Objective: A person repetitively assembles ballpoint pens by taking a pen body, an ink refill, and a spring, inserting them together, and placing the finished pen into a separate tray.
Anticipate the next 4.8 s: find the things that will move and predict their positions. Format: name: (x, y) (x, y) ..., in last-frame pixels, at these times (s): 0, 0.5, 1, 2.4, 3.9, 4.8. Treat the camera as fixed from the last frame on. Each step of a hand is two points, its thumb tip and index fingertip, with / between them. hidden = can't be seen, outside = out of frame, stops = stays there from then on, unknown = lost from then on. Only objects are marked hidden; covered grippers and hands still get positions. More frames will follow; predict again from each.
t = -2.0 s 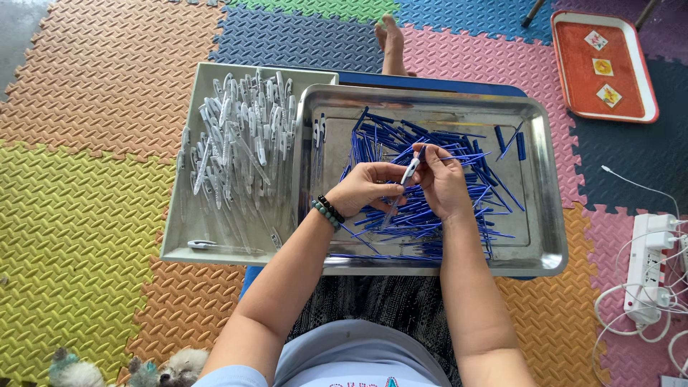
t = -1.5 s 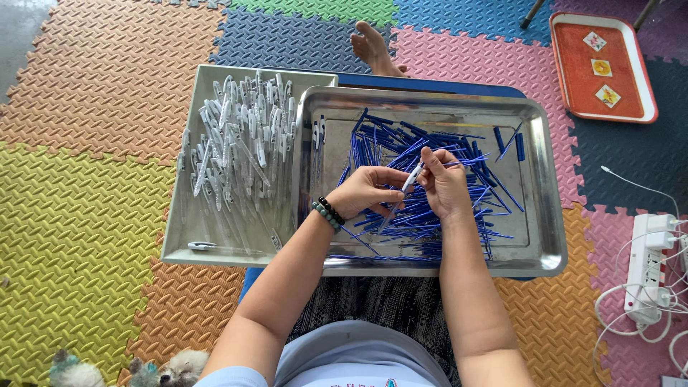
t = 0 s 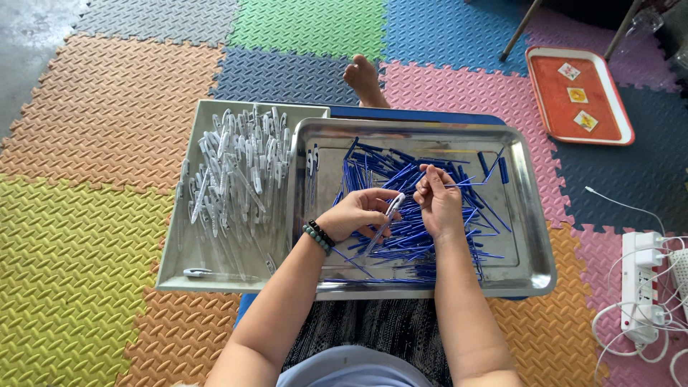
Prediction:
clear pen body with white clip: (386, 219) (366, 206) (355, 197) (367, 188) hidden hidden
clear pen body with white clip: (315, 172) (315, 172) (315, 172) (315, 172) (331, 154) (384, 190)
blue ink refill: (458, 185) (445, 185) (423, 189) (445, 185) (404, 184) (425, 181)
left hand: (389, 223)/(402, 196) (375, 193)/(384, 184) (371, 187)/(381, 186) (374, 186)/(378, 163) (331, 171)/(328, 169) (385, 189)/(389, 172)
right hand: (430, 165)/(421, 167) (408, 178)/(411, 166) (392, 186)/(385, 183) (406, 177)/(420, 159) (384, 192)/(388, 194) (405, 177)/(410, 177)

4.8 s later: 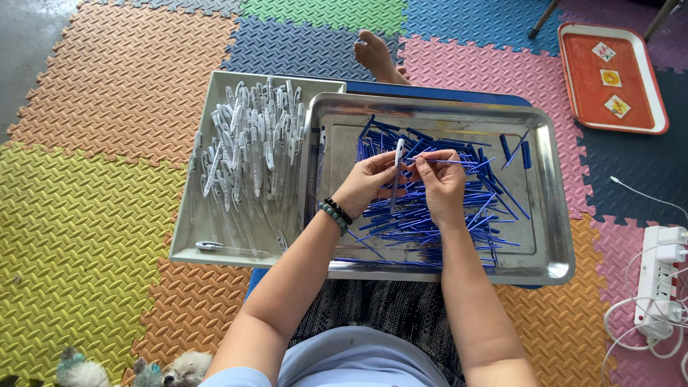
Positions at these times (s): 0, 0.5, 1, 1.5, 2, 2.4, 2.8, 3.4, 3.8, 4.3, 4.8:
clear pen body with white clip: (397, 170) (398, 171) (399, 172) (398, 171) (398, 170) (406, 181) (406, 185) (406, 184) stops
blue ink refill: (441, 161) (442, 166) (436, 170) (437, 168) (435, 165) (455, 166) (459, 168) stops
left hand: (399, 169)/(403, 151) (400, 170)/(403, 149) (398, 170)/(403, 152) (399, 168)/(402, 149) (399, 166)/(401, 149) (408, 182)/(416, 166) (408, 188)/(418, 170) (406, 189)/(416, 170) (404, 197)/(413, 173) stops
right hand: (420, 157)/(425, 157) (415, 158)/(424, 159) (406, 164)/(415, 164) (405, 162)/(413, 162) (404, 161)/(412, 161) (431, 150)/(428, 151) stops

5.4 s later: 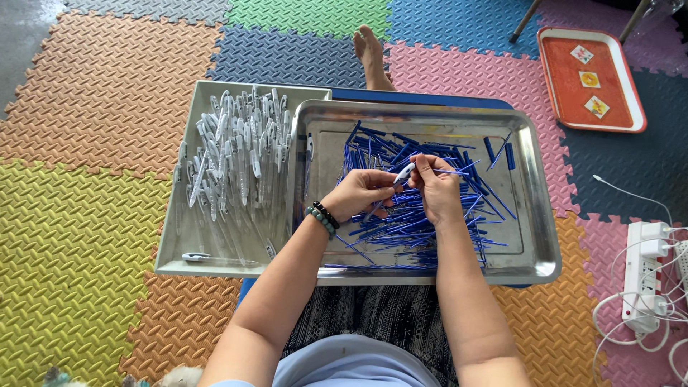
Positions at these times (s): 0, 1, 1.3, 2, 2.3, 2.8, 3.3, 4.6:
clear pen body with white clip: (396, 185) (398, 189) (393, 198) (373, 194) (365, 185) (373, 195) (378, 171) hidden
blue ink refill: (449, 172) (452, 172) (458, 172) (440, 176) (443, 174) (462, 178) (450, 179) (448, 147)
left hand: (396, 194)/(402, 178) (398, 201)/(403, 185) (395, 207)/(403, 186) (387, 180)/(393, 166) (379, 174)/(387, 164) (381, 186)/(393, 158) (388, 175)/(388, 180) (299, 150)/(289, 115)
right hand: (417, 153)/(411, 160) (424, 152)/(417, 161) (437, 150)/(428, 147) (408, 160)/(410, 158) (411, 158)/(400, 164) (443, 153)/(457, 146) (430, 154)/(442, 143) (430, 158)/(437, 148)

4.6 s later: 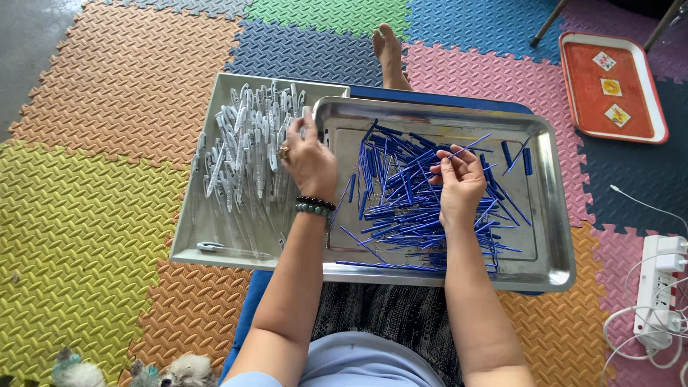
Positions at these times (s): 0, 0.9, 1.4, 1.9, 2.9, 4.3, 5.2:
clear pen body with white clip: (326, 140) (391, 151) (402, 174) (402, 176) (403, 179) (414, 191) (411, 192)
blue ink refill: (464, 148) (463, 155) (444, 159) (440, 166) (442, 166) (462, 165) (483, 170)
left hand: (314, 145)/(307, 109) (388, 156)/(387, 148) (402, 174)/(405, 154) (401, 177)/(404, 155) (403, 180)/(404, 160) (413, 202)/(418, 180) (408, 201)/(416, 180)
right hand: (445, 159)/(453, 149) (440, 157)/(438, 156) (423, 163)/(431, 158) (410, 167)/(423, 166) (408, 167)/(420, 166) (433, 157)/(426, 164) (467, 153)/(455, 151)

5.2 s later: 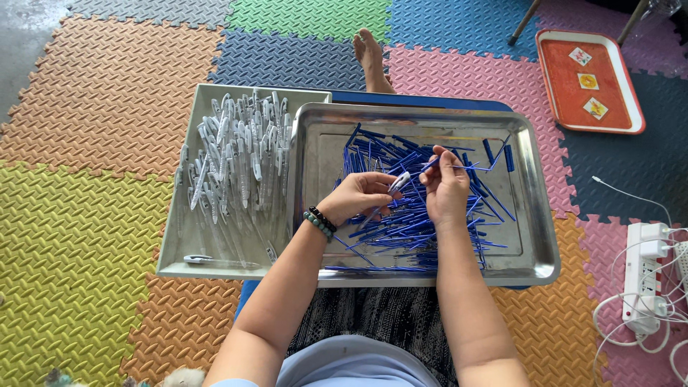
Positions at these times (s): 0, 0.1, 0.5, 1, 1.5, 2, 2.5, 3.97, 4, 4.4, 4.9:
clear pen body with white clip: (390, 193) (384, 190) (371, 193) (360, 186) (366, 195) (373, 187) (364, 170) (365, 166) (366, 167) (377, 172) (381, 174)
blue ink refill: (464, 168) (463, 168) (446, 170) (414, 179) (431, 183) (449, 177) hidden hidden hidden hidden hidden
left hand: (393, 202)/(400, 181) (390, 197)/(396, 170) (379, 181)/(387, 174) (371, 178)/(380, 178) (380, 177)/(385, 182) (386, 188)/(386, 184) (361, 189)/(358, 150) (365, 168)/(368, 156) (366, 169)/(369, 158) (375, 172)/(380, 154) (378, 177)/(386, 164)
right hand: (448, 152)/(436, 150) (440, 153)/(431, 152) (412, 158)/(416, 152) (393, 176)/(389, 165) (416, 165)/(413, 159) (434, 162)/(435, 154) (377, 223)/(380, 190) (405, 195)/(412, 193) (404, 195)/(410, 193) (398, 161)/(395, 152) (420, 147)/(425, 145)

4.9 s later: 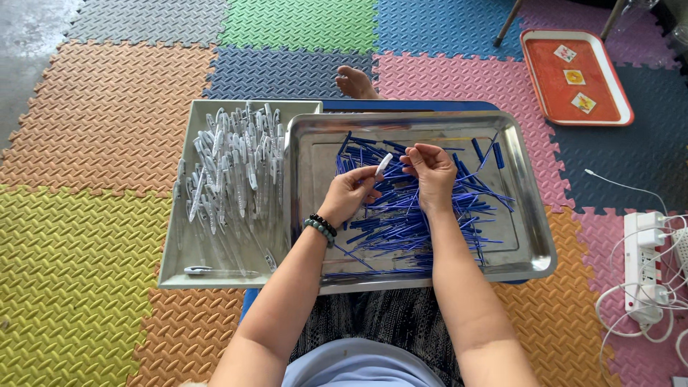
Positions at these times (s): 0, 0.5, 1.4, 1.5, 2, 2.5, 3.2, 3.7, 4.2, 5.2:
clear pen body with white clip: (375, 177) (380, 178) (372, 173) (372, 172) (376, 174) (380, 178) (382, 179) (380, 178) (366, 167) (374, 176)
blue ink refill: hidden hidden hidden (414, 189) (424, 162) (421, 149) (413, 153) (398, 159) hidden hidden
left hand: (372, 180)/(380, 168) (375, 184)/(382, 171) (370, 177)/(376, 164) (369, 175)/(375, 163) (371, 178)/(379, 166) (376, 183)/(384, 170) (377, 185)/(386, 172) (376, 183)/(383, 170) (363, 169)/(367, 153) (374, 180)/(378, 163)
right hand: (411, 149)/(416, 146) (402, 152)/(409, 149) (422, 160)/(425, 165) (418, 179)/(427, 186) (454, 138)/(457, 137) (454, 131)/(456, 131) (429, 137)/(434, 132) (403, 149)/(404, 151) (411, 154)/(412, 156) (403, 169)/(410, 143)

